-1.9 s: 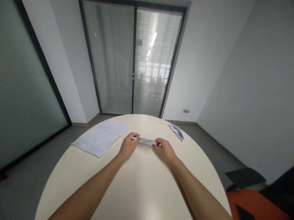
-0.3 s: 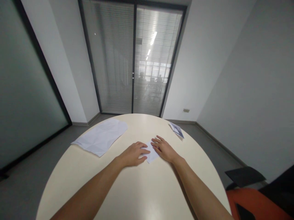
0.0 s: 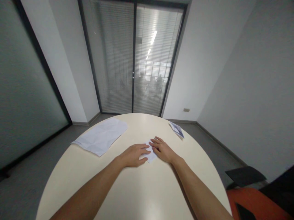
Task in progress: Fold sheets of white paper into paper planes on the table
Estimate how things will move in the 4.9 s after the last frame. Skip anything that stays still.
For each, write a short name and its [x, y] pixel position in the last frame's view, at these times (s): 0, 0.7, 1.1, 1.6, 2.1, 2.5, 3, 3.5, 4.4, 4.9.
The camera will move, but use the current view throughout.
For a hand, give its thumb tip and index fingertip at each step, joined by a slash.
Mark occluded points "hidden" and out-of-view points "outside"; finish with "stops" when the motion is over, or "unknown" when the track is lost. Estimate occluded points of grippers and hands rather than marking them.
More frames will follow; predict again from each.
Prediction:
small folded white paper: [150, 153] [147, 147] [147, 146] [147, 144] [147, 146] [146, 147] [147, 148] stops
left hand: [147, 160]/[152, 154] [147, 157]/[148, 149] [147, 155]/[149, 149] [144, 150]/[146, 147] [142, 146]/[143, 149] [141, 146]/[144, 142] [139, 149]/[146, 144] [141, 149]/[146, 148] [141, 150]/[147, 148] [142, 151]/[147, 150]
right hand: [153, 148]/[148, 144] [155, 151]/[149, 149] [153, 153]/[149, 151] [152, 149]/[150, 151] [153, 146]/[150, 146] [152, 144]/[150, 145] [152, 145]/[151, 145] [152, 146]/[150, 145] [149, 153]/[142, 146] [151, 154]/[149, 150]

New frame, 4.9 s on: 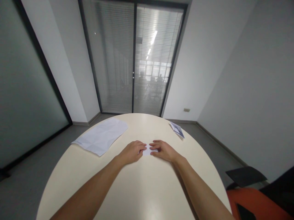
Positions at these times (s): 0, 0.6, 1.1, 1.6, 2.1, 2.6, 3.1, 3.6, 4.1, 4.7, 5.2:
left hand: [142, 151]/[148, 150] [147, 156]/[150, 152] [142, 149]/[145, 146] [141, 148]/[145, 145] [143, 147]/[143, 146] [144, 148]/[143, 146] [144, 148]/[145, 145] [144, 147]/[144, 146] [143, 146]/[145, 145] [143, 144]/[146, 142] [140, 143]/[143, 141]
right hand: [151, 154]/[149, 150] [155, 154]/[153, 153] [149, 153]/[145, 150] [149, 153]/[146, 153] [152, 153]/[149, 153] [154, 150]/[152, 151] [153, 147]/[150, 147] [153, 149]/[150, 146] [153, 145]/[151, 144] [153, 142]/[152, 141] [151, 146]/[149, 140]

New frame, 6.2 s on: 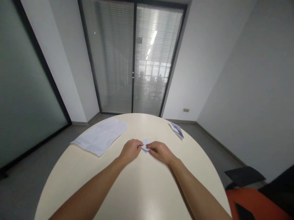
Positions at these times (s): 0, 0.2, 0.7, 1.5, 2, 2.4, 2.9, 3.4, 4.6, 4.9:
left hand: [139, 147]/[143, 146] [142, 146]/[144, 146] [144, 151]/[145, 146] [145, 153]/[145, 148] [144, 152]/[146, 147] [144, 153]/[146, 147] [144, 153]/[148, 147] [144, 153]/[147, 147] [143, 145]/[147, 145] [143, 145]/[147, 145]
right hand: [150, 150]/[146, 148] [149, 152]/[145, 150] [148, 152]/[145, 145] [147, 155]/[145, 144] [148, 155]/[145, 144] [148, 155]/[145, 143] [147, 157]/[144, 143] [147, 157]/[145, 142] [151, 146]/[148, 146] [149, 146]/[146, 145]

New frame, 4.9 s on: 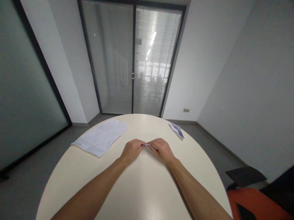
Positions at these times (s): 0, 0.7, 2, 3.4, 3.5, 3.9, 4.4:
small folded white paper: [147, 145] [148, 143] [148, 135] [146, 146] stops
left hand: [144, 145]/[147, 145] [146, 145]/[148, 143] [134, 132]/[134, 134] [144, 149]/[144, 140] [144, 150]/[144, 140] [145, 149]/[146, 141] [143, 147]/[140, 139]
right hand: [149, 146]/[146, 145] [149, 144]/[145, 142] [164, 132]/[162, 132] [146, 150]/[145, 141] [147, 150]/[147, 141] [150, 148]/[148, 140] [153, 147]/[151, 140]

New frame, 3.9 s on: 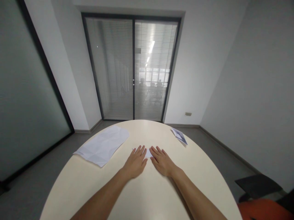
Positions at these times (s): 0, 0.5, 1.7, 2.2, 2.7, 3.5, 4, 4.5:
small folded white paper: [148, 153] [148, 153] [161, 137] [175, 134] [176, 137] stops
creased white paper sheet: [102, 145] [102, 145] [102, 145] [102, 145] [102, 145] [104, 143] [130, 124] [142, 155]
left hand: [147, 159]/[147, 150] [144, 156]/[142, 148] [142, 156]/[137, 143] [142, 155]/[137, 144] [137, 152]/[134, 142] [117, 142]/[117, 144] [129, 128]/[130, 131] unknown
right hand: [151, 157]/[150, 149] [154, 156]/[153, 148] [172, 145]/[165, 140] [179, 141]/[174, 134] [170, 146]/[168, 142] [162, 150]/[159, 148] [159, 149]/[158, 146] [160, 144]/[163, 138]

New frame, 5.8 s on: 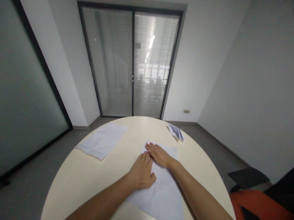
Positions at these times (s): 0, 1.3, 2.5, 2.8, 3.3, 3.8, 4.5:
creased white paper sheet: [157, 181] [142, 163] [139, 160] [140, 160] [141, 154] [140, 152] [142, 151]
left hand: [155, 174]/[153, 157] [145, 152]/[145, 142] [143, 173]/[146, 155] [144, 168]/[146, 153] unknown
right hand: [149, 150]/[145, 146] [145, 141]/[147, 134] [147, 146]/[148, 137] [154, 142]/[155, 135] [154, 143]/[157, 136] [158, 143]/[160, 138] [163, 142]/[165, 136]

